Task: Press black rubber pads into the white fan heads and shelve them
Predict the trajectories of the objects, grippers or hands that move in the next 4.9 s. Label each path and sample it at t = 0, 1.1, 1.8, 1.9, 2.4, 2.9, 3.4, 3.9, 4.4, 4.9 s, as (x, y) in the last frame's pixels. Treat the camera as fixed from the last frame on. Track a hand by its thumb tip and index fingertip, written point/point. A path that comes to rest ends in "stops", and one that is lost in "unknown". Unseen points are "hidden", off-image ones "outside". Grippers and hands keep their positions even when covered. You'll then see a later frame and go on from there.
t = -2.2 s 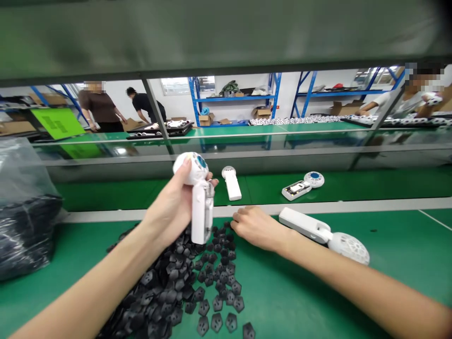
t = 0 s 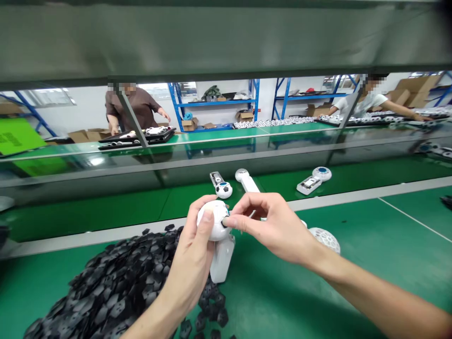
white handheld fan with blue display: (219, 237) (201, 229) (207, 233) (198, 226) (164, 212) (213, 240) (220, 241) (227, 264) (226, 268) (224, 270)
black pentagonal rubber pad: (225, 222) hidden (214, 235) (197, 218) (201, 215) (205, 213) (208, 212) (214, 216) (215, 219) (217, 220)
black pentagonal rubber pad: hidden hidden hidden hidden (216, 238) (221, 233) (229, 225) (227, 236) (226, 237) (226, 240)
left hand: (210, 205)/(215, 202) (225, 218)/(203, 203) (235, 223)/(216, 204) (213, 205)/(197, 189) (153, 168)/(149, 180) (210, 201)/(209, 202) (223, 205)/(212, 204) (229, 210)/(223, 222) (229, 214)/(223, 224) (227, 214)/(220, 222)
right hand: (220, 222)/(229, 227) (226, 240)/(215, 210) (206, 264)/(203, 203) (213, 224)/(208, 198) (221, 239)/(221, 242) (260, 233)/(263, 243) (237, 224)/(227, 229) (230, 234)/(224, 240) (218, 246)/(227, 238) (216, 246)/(230, 246)

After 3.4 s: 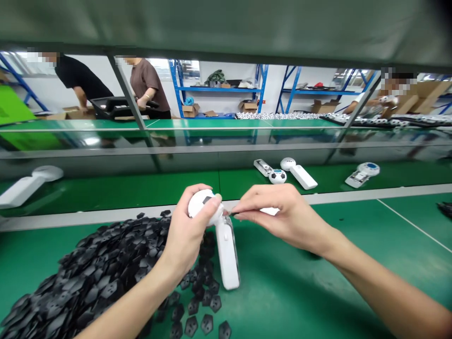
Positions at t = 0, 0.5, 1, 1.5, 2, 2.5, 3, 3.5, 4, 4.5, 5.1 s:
white handheld fan with blue display: (218, 231) (225, 254) (224, 258) (221, 260) (214, 270) (209, 235) (222, 226) (218, 228) (214, 233) (216, 208) (206, 210)
black pentagonal rubber pad: (207, 200) (212, 205) (213, 208) (214, 210) (220, 215) (197, 188) (231, 224) (228, 227) (214, 238) hidden hidden
black pentagonal rubber pad: (230, 215) (227, 226) (226, 227) (226, 230) (221, 222) (216, 213) hidden hidden hidden hidden hidden
black pentagonal rubber pad: (225, 331) (225, 331) (225, 331) (225, 331) (225, 331) (225, 331) (230, 332) (232, 287) (236, 223) (223, 226) (209, 219)
left hand: (224, 193)/(212, 193) (230, 200)/(222, 211) (231, 203)/(222, 214) (229, 204)/(219, 212) (238, 217)/(223, 217) (220, 186)/(204, 187) (247, 223)/(228, 203) (238, 225)/(231, 207) (222, 206)/(229, 233) (210, 191)/(224, 192) (236, 219)/(214, 198)
right hand: (238, 215)/(227, 219) (230, 224)/(224, 231) (217, 236)/(227, 229) (215, 236)/(229, 236) (216, 247)/(233, 238) (224, 212)/(241, 212) outside outside (236, 221)/(239, 225) (225, 224)/(235, 235) (231, 232)/(213, 244)

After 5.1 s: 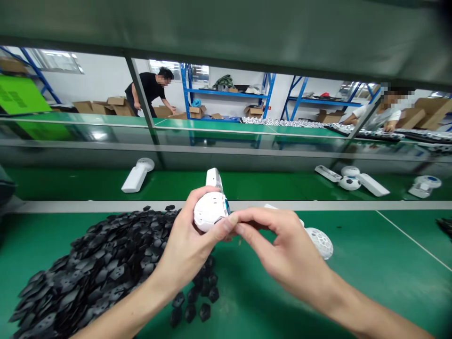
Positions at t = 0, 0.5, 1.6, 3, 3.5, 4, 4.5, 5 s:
white handheld fan with blue display: (212, 204) (202, 193) (183, 185) (206, 183) (204, 191) (209, 193) (215, 192) (188, 174)
black pentagonal rubber pad: (216, 214) (205, 211) (189, 195) hidden hidden hidden hidden (198, 215)
black pentagonal rubber pad: (213, 295) (213, 295) (214, 296) hidden (227, 228) hidden hidden hidden
left hand: (239, 213)/(219, 194) (228, 204)/(211, 182) (187, 171)/(194, 173) (230, 211)/(227, 203) (234, 226)/(228, 211) (230, 226)/(229, 215) (230, 224)/(232, 222) (206, 187)/(200, 179)
right hand: (234, 224)/(218, 233) (234, 218)/(235, 223) (221, 278)/(227, 291) (222, 223)/(230, 222) (229, 229)/(222, 233) (238, 235)/(217, 241) (220, 260)/(212, 192) (222, 277)/(220, 272)

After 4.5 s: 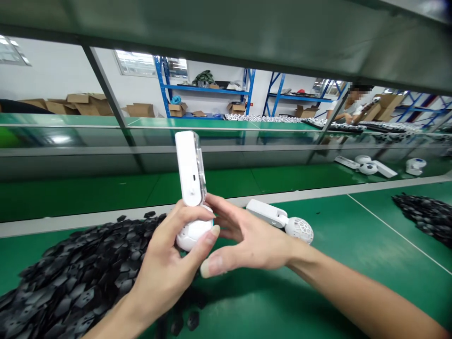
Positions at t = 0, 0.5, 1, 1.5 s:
white handheld fan with blue display: (193, 196) (159, 180) (161, 187) (168, 176)
black pentagonal rubber pad: hidden (176, 219) (156, 209) hidden
black pentagonal rubber pad: (193, 320) (193, 320) (197, 307) (190, 259)
left hand: (212, 228)/(213, 226) (181, 192)/(175, 184) (149, 170)/(165, 185) (194, 209)/(171, 184)
right hand: (199, 270)/(191, 196) (208, 284)/(207, 278) (207, 300)/(219, 308) (199, 263)/(201, 268)

